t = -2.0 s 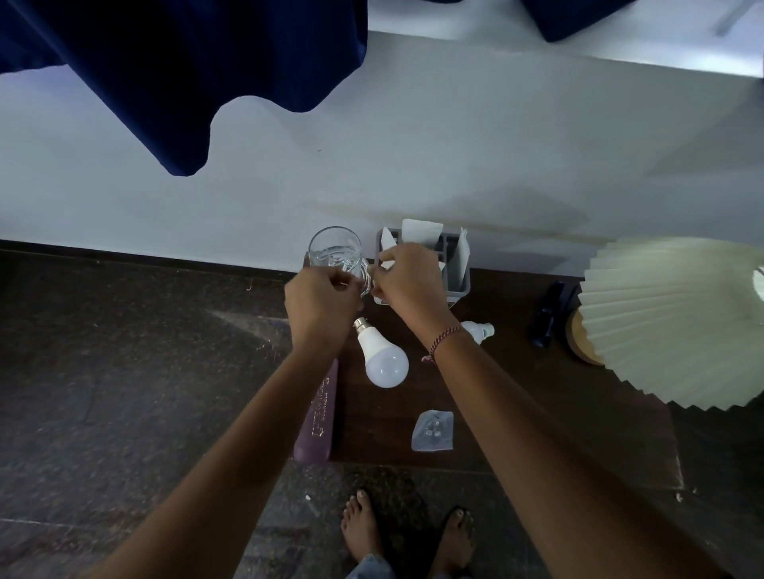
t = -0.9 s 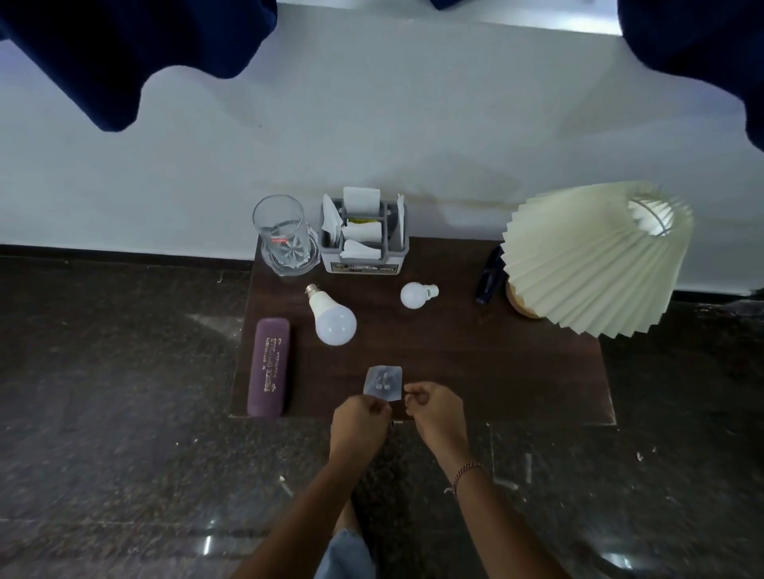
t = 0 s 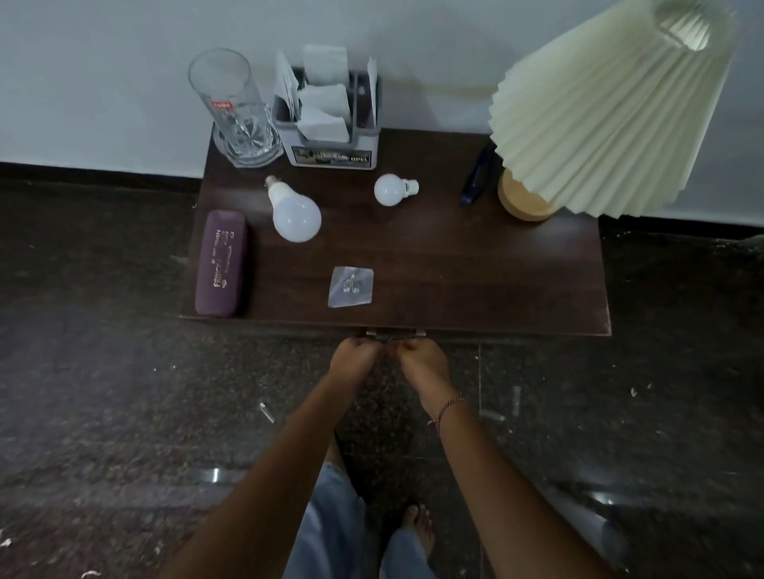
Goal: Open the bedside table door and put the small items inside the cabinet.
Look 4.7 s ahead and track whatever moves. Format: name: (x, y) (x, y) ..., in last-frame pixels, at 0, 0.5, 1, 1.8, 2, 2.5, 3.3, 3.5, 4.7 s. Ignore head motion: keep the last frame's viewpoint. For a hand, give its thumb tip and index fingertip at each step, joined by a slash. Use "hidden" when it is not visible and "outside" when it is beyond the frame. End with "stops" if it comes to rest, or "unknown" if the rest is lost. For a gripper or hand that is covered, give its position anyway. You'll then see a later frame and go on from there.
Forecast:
small clear plastic packet: (351, 286) (351, 286) (351, 286) (351, 286) (351, 286) (351, 286) (351, 286) (352, 286) (332, 365)
dark wooden cabinet door: (292, 328) (300, 338) (283, 372) (261, 393) (249, 403) (234, 421) (218, 426) stops
dark wooden cabinet door: (495, 338) (499, 339) (505, 367) (516, 389) (524, 410) (551, 426) (558, 418) stops
left hand: (386, 347)/(387, 345) (380, 355)/(370, 348) (362, 395)/(352, 418) (343, 451)/(339, 445) (330, 480)/(325, 453) (300, 505)/(291, 473) (353, 350)/(333, 305) (338, 320)/(318, 283) (309, 397)/(303, 364)
right hand: (399, 345)/(387, 350) (407, 351)/(399, 350) (416, 380)/(416, 419) (430, 454)/(427, 449) (453, 492)/(452, 468) (519, 527)/(516, 514) (390, 333)/(381, 300) (378, 312)/(391, 270) (350, 387)/(356, 349)

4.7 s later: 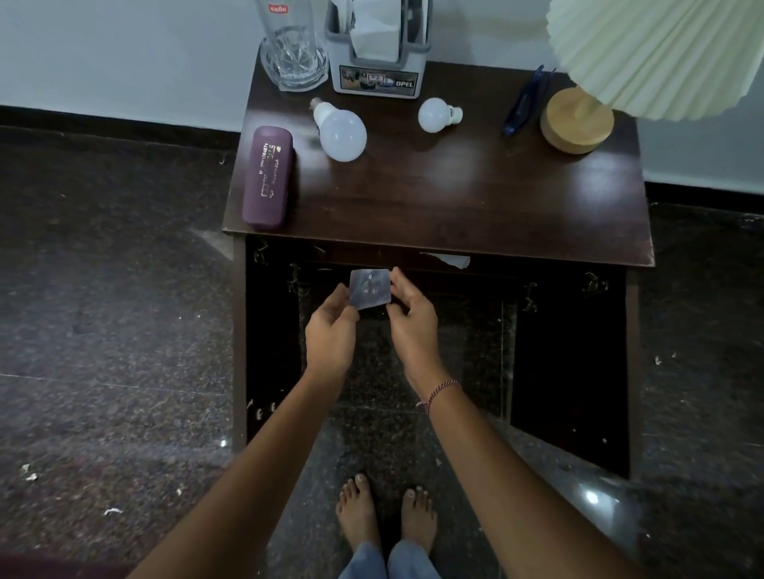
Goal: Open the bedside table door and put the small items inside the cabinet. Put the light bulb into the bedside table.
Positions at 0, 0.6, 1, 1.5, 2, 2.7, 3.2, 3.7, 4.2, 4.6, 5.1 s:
small clear plastic packet: (370, 288) (367, 265) (370, 243) (365, 244) stops
large white light bulb: (340, 133) (340, 133) (340, 133) (340, 133) (340, 133) (342, 134) (349, 124) (386, 179) (429, 293) (420, 313) (417, 260)
left hand: (351, 309)/(343, 281) (356, 286)/(352, 263) (362, 263)/(363, 247) (345, 249)/(338, 231) (323, 254)/(348, 252) (338, 184)/(332, 159) (339, 174)/(334, 140) (393, 211)/(368, 189) (429, 317)/(415, 298) (420, 332)/(407, 317) (414, 275)/(403, 247)
right hand: (390, 304)/(396, 269) (379, 275)/(383, 251) (381, 256)/(379, 232) (389, 254)/(380, 227) (373, 238)/(346, 232) (392, 171)/(398, 134) (374, 159)/(358, 122) (404, 199)/(413, 177) (439, 323)/(452, 288) (430, 340)/(440, 304) (422, 269)/(433, 251)

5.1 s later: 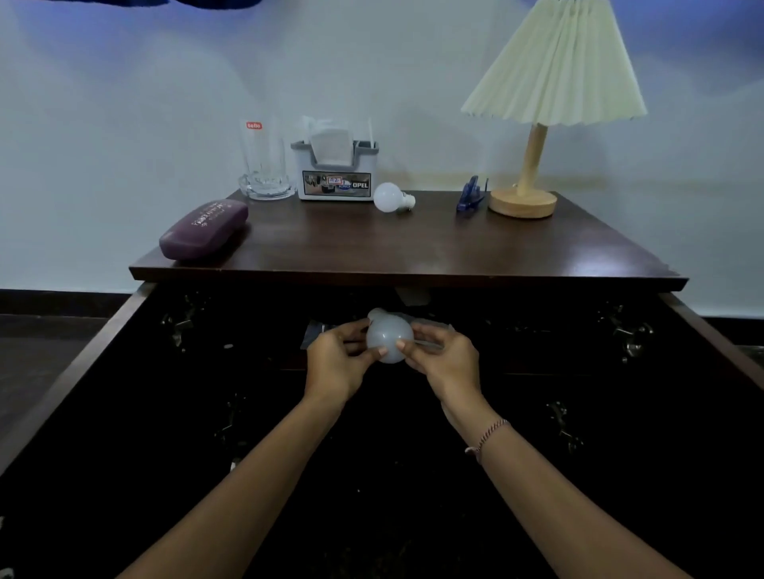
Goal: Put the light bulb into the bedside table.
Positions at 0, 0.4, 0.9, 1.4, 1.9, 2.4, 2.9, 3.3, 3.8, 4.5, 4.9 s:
large white light bulb: (388, 337) (389, 331) (372, 317) stops
small white light bulb: (392, 198) (392, 198) (392, 198) (392, 198) (393, 198) (392, 199) (407, 215) (436, 246) (453, 272) (441, 339) (435, 325)
left hand: (385, 350)/(369, 320) (383, 343)/(370, 322) (372, 337)/(377, 329) (397, 181)/(405, 178) (373, 204)/(367, 199) (370, 209)/(383, 190) (387, 240)/(392, 214) (400, 262)/(412, 254) (411, 290)/(437, 278) (415, 360)/(436, 350) (430, 337)/(436, 345)
right hand: (396, 340)/(408, 326) (395, 331)/(406, 322) (395, 334)/(394, 321) (432, 180)/(418, 167) (409, 212)/(417, 194) (409, 216)/(413, 196) (443, 239)/(440, 209) (474, 269)/(477, 240) (490, 293)/(487, 270) (470, 355)/(461, 338) (459, 355)/(451, 339)

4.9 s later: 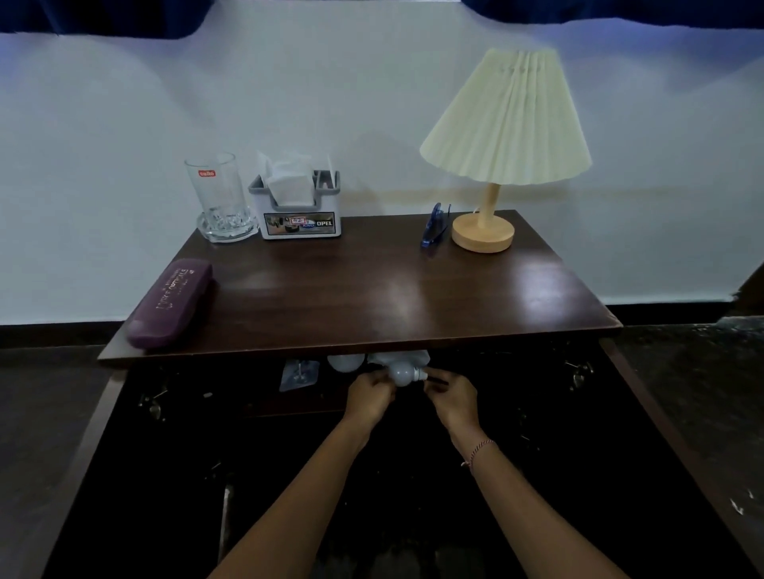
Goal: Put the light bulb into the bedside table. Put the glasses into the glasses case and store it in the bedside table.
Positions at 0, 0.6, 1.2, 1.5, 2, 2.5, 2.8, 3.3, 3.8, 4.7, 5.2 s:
purple glasses case: (171, 302) (171, 302) (171, 302) (171, 302) (171, 298) (273, 301) (308, 306) (303, 302) (300, 302) (326, 296) (330, 297)
left hand: (401, 381)/(406, 386) (354, 381)/(366, 369) (327, 380)/(339, 371) (321, 365)/(331, 344) (191, 318)/(112, 283) (267, 330)/(248, 284) (303, 331)/(288, 290) (302, 315)/(288, 286) (298, 310)/(291, 281) (294, 330)/(268, 264) (294, 331)/(269, 268)
right hand: (429, 387)/(422, 370) (411, 399)/(398, 376) (408, 399)/(391, 380) (357, 383)/(335, 371) (240, 291)/(205, 282) (286, 300)/(274, 255) (328, 312)/(312, 268) (322, 307)/(323, 290) (317, 307)/(324, 299) (337, 245)/(331, 248) (406, 239)/(419, 222)

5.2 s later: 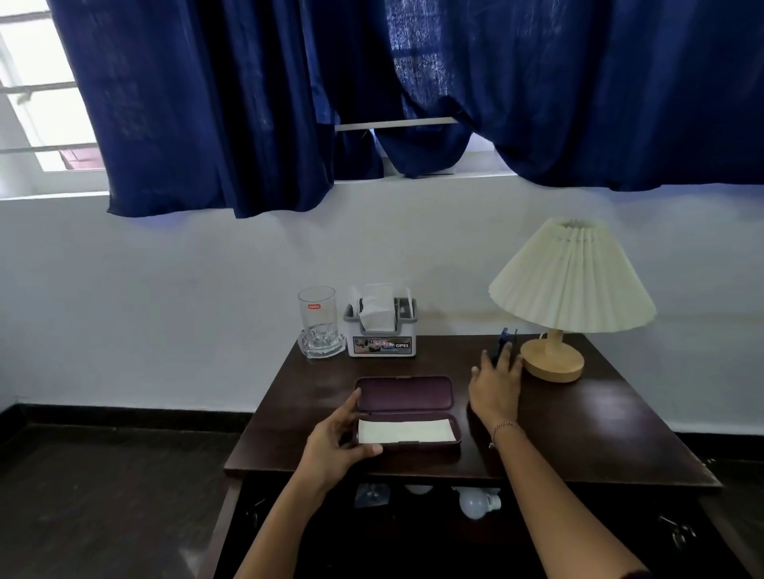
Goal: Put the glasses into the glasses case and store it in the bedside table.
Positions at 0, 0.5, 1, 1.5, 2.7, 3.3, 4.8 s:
blue folded glasses: (505, 346) (467, 366) (410, 395) (394, 414) (402, 421) (402, 421) hidden
left hand: (378, 455)/(358, 391) (378, 454)/(357, 392) (379, 454)/(361, 396) (382, 448)/(364, 394) (383, 444)/(361, 396) (381, 438)/(363, 403) (381, 438)/(373, 403)
right hand: (476, 365)/(487, 348) (490, 373)/(485, 360) (442, 405)/(437, 386) (427, 426)/(419, 415) (410, 447)/(428, 364) (410, 445)/(421, 379) (423, 431)/(419, 393)

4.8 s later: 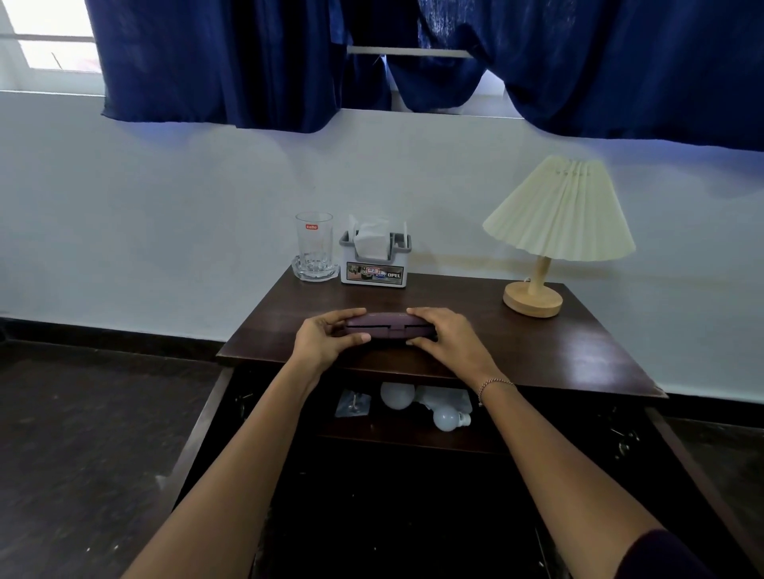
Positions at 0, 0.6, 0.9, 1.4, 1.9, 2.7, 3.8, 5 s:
purple glasses case: (386, 326) (385, 327) (397, 357) (453, 396) (499, 455) (502, 424) (504, 435) (504, 435)
dark wooden cabinet door: (209, 454) (209, 454) (209, 454) (209, 454) (209, 454) (209, 454) (200, 478) (308, 486)
dark wooden cabinet door: (686, 489) (686, 489) (686, 489) (686, 489) (686, 489) (686, 489) (659, 525) (573, 536)
left hand: (370, 340)/(365, 312) (375, 342)/(366, 315) (394, 378)/(379, 345) (431, 427)/(424, 383) (473, 483)/(447, 434) (462, 429)/(469, 405) (255, 442)/(243, 389) (289, 435)/(242, 410)
right hand: (409, 341)/(409, 308) (413, 340)/(410, 308) (430, 371)/(424, 337) (501, 382)/(507, 367) (542, 461)/(549, 440) (536, 443)/(540, 417) (669, 481)/(649, 453) (609, 471)/(625, 461)

